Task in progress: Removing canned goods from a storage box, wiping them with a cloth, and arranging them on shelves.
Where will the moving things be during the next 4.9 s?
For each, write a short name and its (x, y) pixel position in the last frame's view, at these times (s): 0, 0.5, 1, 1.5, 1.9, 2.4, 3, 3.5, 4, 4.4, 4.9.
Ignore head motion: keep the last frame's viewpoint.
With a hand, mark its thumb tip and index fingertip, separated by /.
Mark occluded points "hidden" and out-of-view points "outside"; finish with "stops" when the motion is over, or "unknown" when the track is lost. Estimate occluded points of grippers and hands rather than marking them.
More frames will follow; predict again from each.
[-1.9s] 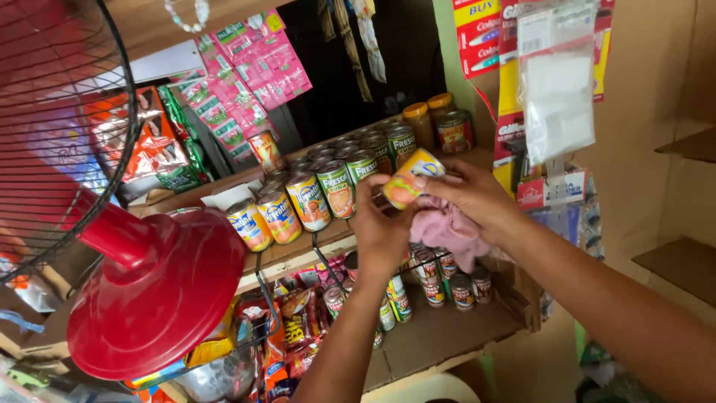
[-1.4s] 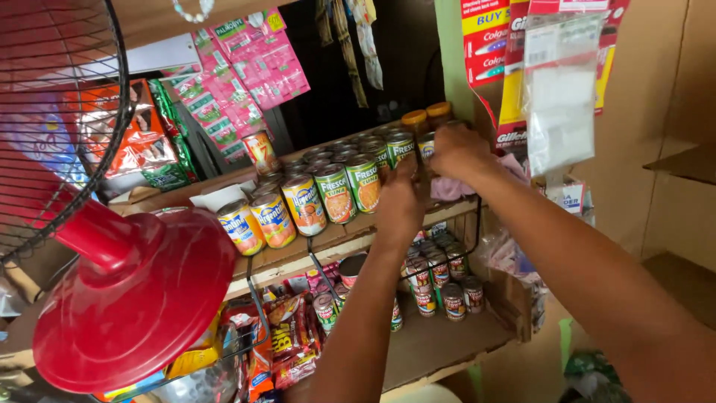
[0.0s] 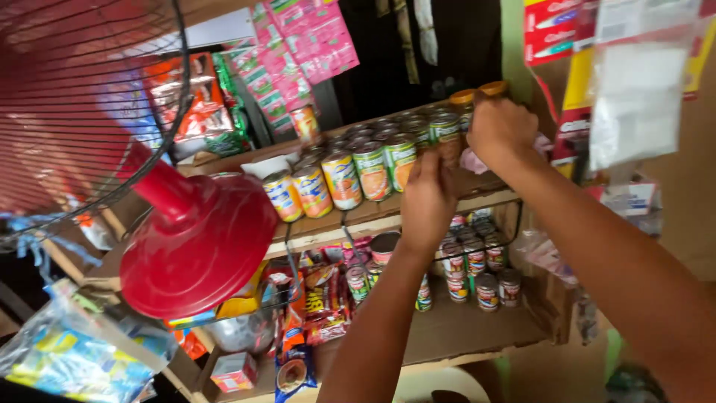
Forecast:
pink cloth: (475, 160) (382, 211) (410, 201) (547, 119) (540, 96) (502, 100) (497, 131) (440, 168) (346, 152) (335, 136) (351, 136)
tall Argentina can: (342, 180) (342, 171) (337, 171) (447, 93) (471, 83) (495, 73) (493, 75) (477, 78) stops
small yellow Argentina can: (313, 191) (316, 179) (309, 173) (319, 175) (321, 174) (321, 176) (321, 174) (321, 172) (318, 127) (306, 128) (327, 130)
small yellow Argentina can: (283, 197) (283, 197) (283, 197) (283, 197) (283, 197) (283, 197) (283, 197) (283, 197) (284, 195) (291, 197) (296, 140)
left hand: (442, 164)/(441, 148) (312, 197)/(295, 166) (321, 186)/(296, 167) (329, 183)/(293, 166) (329, 185)/(292, 165) (327, 186)/(292, 165) (329, 188)/(289, 176) (329, 186)/(294, 174) (283, 189)/(249, 160) (294, 192)/(262, 178) (293, 129)/(267, 119)
right hand: (478, 125)/(478, 117) (343, 178)/(336, 149) (334, 180)/(348, 159) (441, 96)/(460, 64) (476, 64)/(483, 42) (496, 71)/(517, 36) (496, 91)/(500, 48) (370, 153)/(366, 131) (309, 135)/(316, 99) (303, 133)/(302, 99) (319, 131)/(321, 100)

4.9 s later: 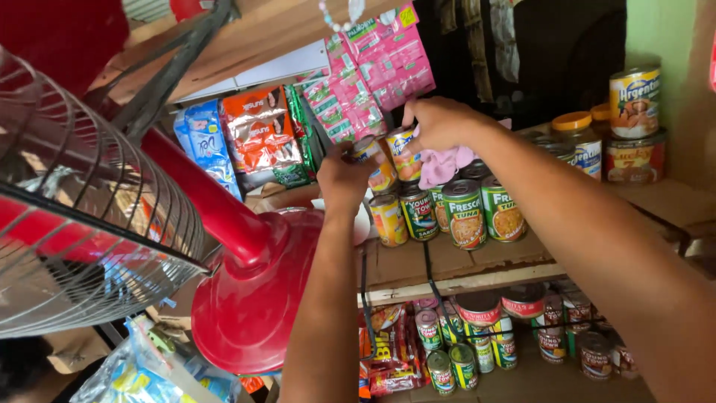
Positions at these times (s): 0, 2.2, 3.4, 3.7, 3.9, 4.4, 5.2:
pink cloth: (443, 163) (586, 334) outside outside outside outside outside
left hand: (381, 155)/(351, 143) (558, 314)/(555, 301) outside outside outside outside outside/(553, 379)
right hand: (407, 157)/(410, 123) (574, 317)/(575, 311) outside outside outside outside (604, 394)/outside

